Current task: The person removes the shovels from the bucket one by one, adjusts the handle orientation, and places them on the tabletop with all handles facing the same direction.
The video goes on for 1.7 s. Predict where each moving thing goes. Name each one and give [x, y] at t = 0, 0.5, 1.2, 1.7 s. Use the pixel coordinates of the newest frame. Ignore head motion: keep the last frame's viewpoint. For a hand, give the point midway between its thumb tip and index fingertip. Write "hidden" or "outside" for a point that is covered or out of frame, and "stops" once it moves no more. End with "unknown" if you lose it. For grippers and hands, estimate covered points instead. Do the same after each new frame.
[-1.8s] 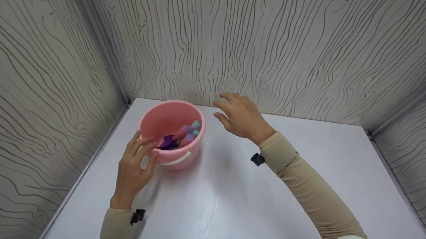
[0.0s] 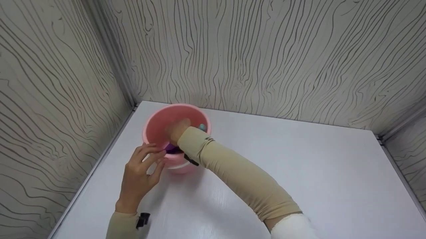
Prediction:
purple shovel with pink handle: [170, 147] [171, 144] [173, 135] [178, 127]
right hand: [180, 144] [181, 143] [190, 136] [197, 131]

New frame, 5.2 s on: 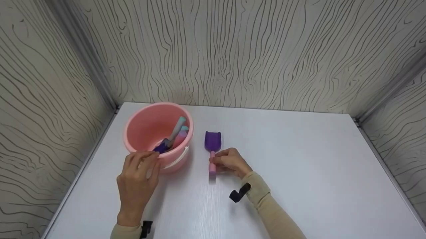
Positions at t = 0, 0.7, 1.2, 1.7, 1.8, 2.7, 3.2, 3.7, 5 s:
purple shovel with pink handle: [213, 152] [211, 155] [209, 156] [204, 161] stops
light blue shovel: hidden hidden hidden hidden hidden hidden hidden [181, 117] [169, 115]
right hand: [216, 165] [217, 167] [217, 166] [213, 139] [212, 134] [176, 136] [177, 141] [176, 138] [181, 116]

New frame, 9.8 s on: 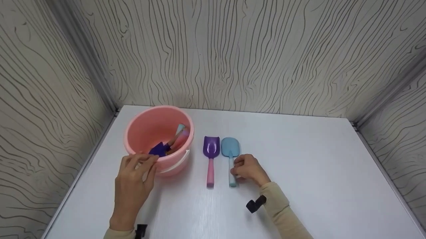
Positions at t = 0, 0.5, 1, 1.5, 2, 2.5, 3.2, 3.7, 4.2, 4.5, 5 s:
dark blue trowel with wooden handle: [168, 145] [168, 145] [168, 145] [168, 145] [163, 149] [162, 142] [162, 133] [169, 126] [181, 123] [193, 120] [211, 122]
right hand: [238, 173] [231, 150] [187, 125] [172, 139] [172, 149] unknown

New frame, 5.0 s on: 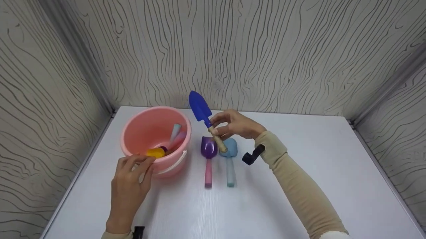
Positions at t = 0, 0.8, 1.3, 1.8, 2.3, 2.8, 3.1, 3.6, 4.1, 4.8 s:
dark blue trowel with wooden handle: [208, 122] [244, 134] [248, 150] [248, 159] [249, 161] [249, 161] [248, 162] [244, 156] stops
right hand: [216, 136] [250, 147] [253, 160] [253, 167] [253, 168] [254, 170] [255, 169] [252, 157] [230, 135] [193, 122]

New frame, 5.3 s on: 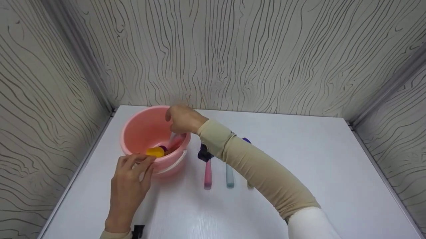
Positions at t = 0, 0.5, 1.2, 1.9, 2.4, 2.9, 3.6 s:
purple shovel with pink handle: [172, 145] [172, 145] [165, 145] [159, 145] [159, 141] [164, 130] hidden

